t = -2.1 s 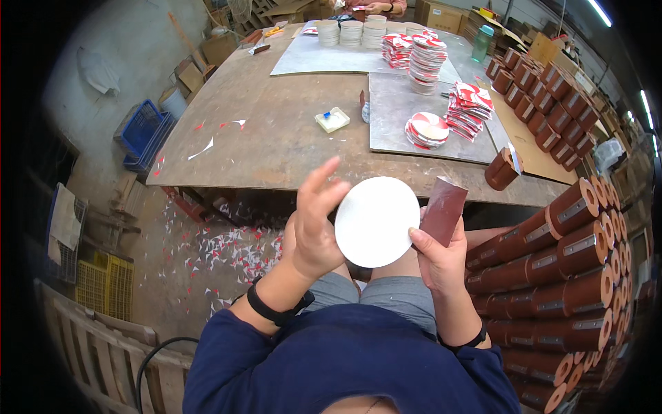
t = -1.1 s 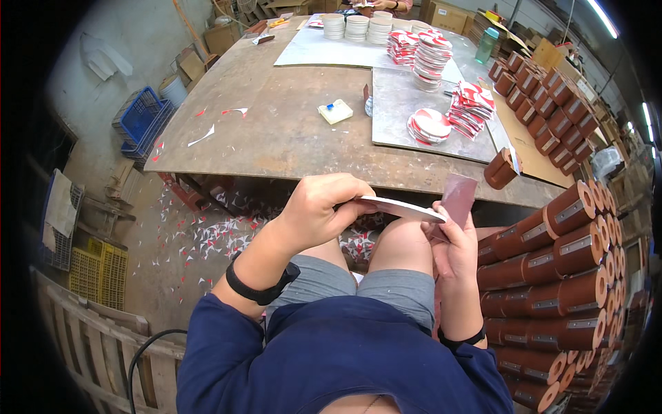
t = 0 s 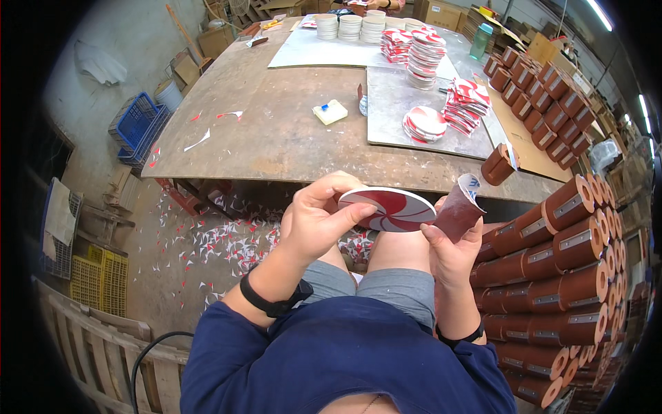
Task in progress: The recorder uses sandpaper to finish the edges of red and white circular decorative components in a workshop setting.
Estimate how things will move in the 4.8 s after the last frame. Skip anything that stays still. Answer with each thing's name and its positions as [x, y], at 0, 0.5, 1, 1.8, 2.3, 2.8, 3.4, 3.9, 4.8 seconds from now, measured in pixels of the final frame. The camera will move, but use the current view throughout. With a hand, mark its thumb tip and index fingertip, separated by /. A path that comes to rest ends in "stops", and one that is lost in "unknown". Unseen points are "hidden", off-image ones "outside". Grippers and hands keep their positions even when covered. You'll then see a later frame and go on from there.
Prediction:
red and white swirl disc: [388, 209] [366, 202] [338, 182] [295, 167] [305, 155] [308, 164] [284, 161] [283, 153] [285, 145]
folded brown sandpaper: [458, 211] [431, 189] [425, 169] [390, 147] [389, 140] [348, 113] stops
left hand: [372, 218]/[368, 193] [359, 208]/[367, 191] [333, 189]/[338, 169] [293, 178]/[294, 163] [302, 171]/[302, 143] [306, 172]/[284, 134] [279, 166]/[278, 161] [281, 160]/[277, 152] [283, 154]/[277, 146]
right hand: [420, 231]/[456, 195] [413, 206]/[421, 187] [411, 186]/[418, 166] [393, 169]/[395, 155] [387, 164]/[390, 143] [335, 164]/[326, 151] [354, 129]/[342, 122] [350, 130]/[343, 123] [306, 150]/[279, 121]

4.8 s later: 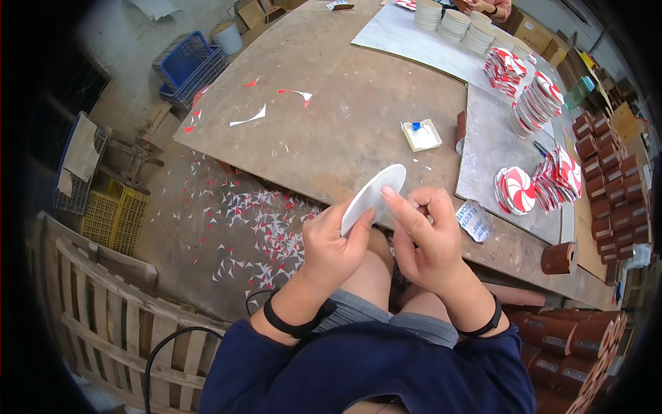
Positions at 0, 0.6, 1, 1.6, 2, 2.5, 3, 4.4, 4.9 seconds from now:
red and white swirl disc: [373, 200] [377, 203] [375, 204] [378, 203] [381, 203] [379, 201] [378, 199] [417, 222] [440, 243]
left hand: [368, 213]/[362, 198] [374, 219]/[368, 201] [374, 218]/[368, 202] [377, 219]/[371, 203] [372, 220]/[369, 201] [360, 219]/[366, 196] [365, 210]/[365, 198] [406, 241]/[418, 231] [427, 263]/[441, 254]
right hand: [401, 225]/[385, 191] [395, 225]/[376, 191] [402, 217]/[392, 174] [396, 224]/[382, 183] [393, 231]/[373, 201] [405, 236]/[387, 200] [416, 226]/[404, 184] [506, 244]/[547, 198] [450, 277]/[540, 204]

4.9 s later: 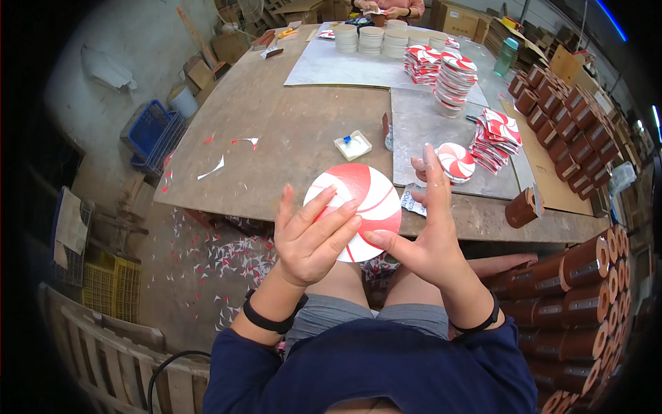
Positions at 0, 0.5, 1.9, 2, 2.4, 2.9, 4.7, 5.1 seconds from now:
red and white swirl disc: [353, 212] [361, 216] [455, 208] [462, 206] [470, 200] [565, 160] [544, 196] [544, 196]
folded brown sandpaper: [414, 200] [414, 200] [414, 200] [414, 200] [414, 200] [423, 204] [467, 244] [456, 281]
left hand: [349, 232]/[356, 220] [348, 231]/[361, 220] [462, 214]/[461, 198] [468, 212]/[468, 196] [476, 200]/[473, 188] [416, 228]/[416, 203] [463, 221]/[461, 215] [452, 181]/[439, 140]
right hand: [372, 238]/[427, 151] [463, 187]/[505, 146] [492, 239]/[507, 215] [485, 241]/[511, 217] [497, 223]/[521, 209] [569, 175]/[580, 186] [452, 257]/[473, 219] [441, 276]/[446, 250]

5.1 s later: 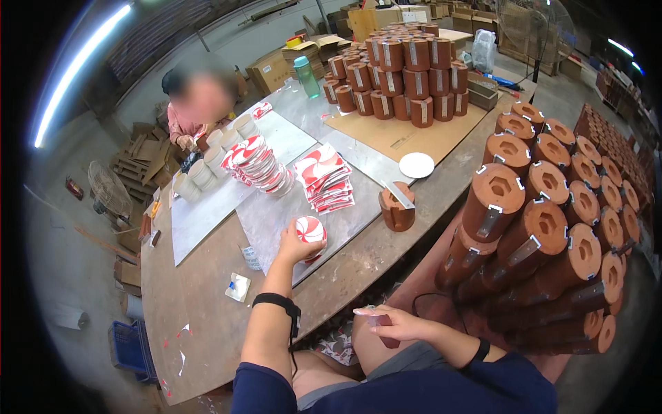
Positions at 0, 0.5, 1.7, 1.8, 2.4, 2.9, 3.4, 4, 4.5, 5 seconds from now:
folded brown sandpaper: [384, 327] [373, 300] [272, 370] [256, 375] [290, 351] [280, 378] [295, 347] [295, 343] [288, 368] [295, 342]
red and white swirl disc: [309, 230] [320, 289] [269, 358] [270, 358] [265, 360] [275, 356] [273, 358] [272, 362] [276, 363] [267, 367]
left hand: [325, 245]/[293, 219] [340, 312]/[299, 261] [269, 360]/[272, 343] [268, 359]/[273, 341] [267, 361]/[268, 342] [276, 359]/[279, 340] [270, 358]/[273, 339] [271, 363]/[274, 344] [276, 368]/[274, 344] [268, 373]/[263, 345]
right hand: [373, 330]/[356, 311] [356, 305]/[354, 262] [306, 358]/[287, 341] [298, 362]/[275, 350] [321, 342]/[301, 336] [314, 364]/[286, 368] [327, 339]/[301, 336] [325, 337]/[304, 332] [325, 356]/[296, 360] [331, 333]/[307, 330]

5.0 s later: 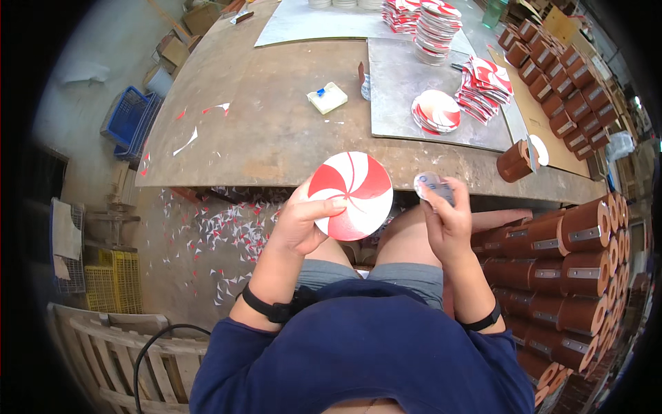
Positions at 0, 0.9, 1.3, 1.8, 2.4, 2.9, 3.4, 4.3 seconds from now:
folded brown sandpaper: [433, 189] [427, 194] [422, 175] [429, 192] [436, 186] [402, 207] [410, 209] [393, 212]
red and white swirl disc: [351, 196] [368, 204] [360, 173] [364, 175] stops
left hand: [342, 203]/[349, 168] [364, 210]/[364, 174] [361, 177]/[365, 164] [360, 178]/[370, 161] [359, 183]/[367, 165] [363, 180]/[372, 165] [362, 175]/[366, 161] [364, 183]/[371, 168]
right hand: [427, 206]/[420, 186] [405, 207]/[412, 181] [400, 186]/[408, 161] [423, 204]/[415, 185] [424, 198]/[423, 179] [403, 219]/[393, 199] [405, 225]/[395, 210] [404, 220]/[392, 210]

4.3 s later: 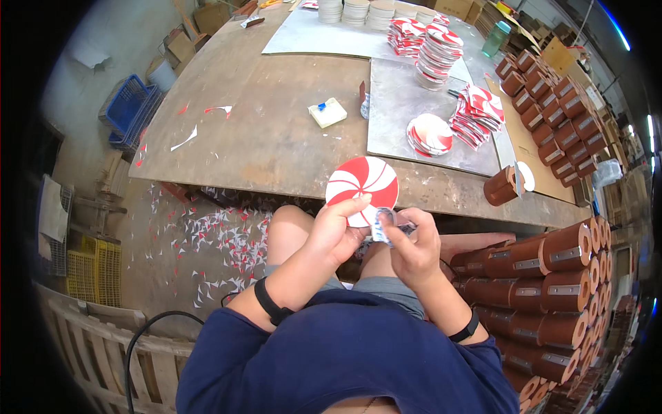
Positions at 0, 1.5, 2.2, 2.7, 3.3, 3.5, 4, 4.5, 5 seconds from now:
folded brown sandpaper: [388, 226] [435, 217] [442, 205] [418, 194] [416, 209] [418, 209] [411, 223] [421, 211] [430, 218]
red and white swirl disc: [362, 191] [368, 204] [362, 213] [365, 186] [371, 186] [361, 182] [366, 186] [364, 194] [361, 200]
left hand: [363, 196]/[370, 182] [360, 218]/[375, 189] [351, 224]/[369, 197] [366, 191]/[369, 175] [370, 190]/[377, 176] [361, 183]/[365, 171] [366, 193]/[370, 174] [363, 203]/[367, 179] [355, 212]/[364, 183]
right hand: [397, 234]/[387, 223] [422, 228]/[422, 211] [427, 218]/[435, 193] [398, 198]/[406, 178] [407, 223]/[402, 199] [413, 226]/[406, 202] [407, 234]/[399, 215] [414, 225]/[409, 206] [415, 228]/[409, 213]

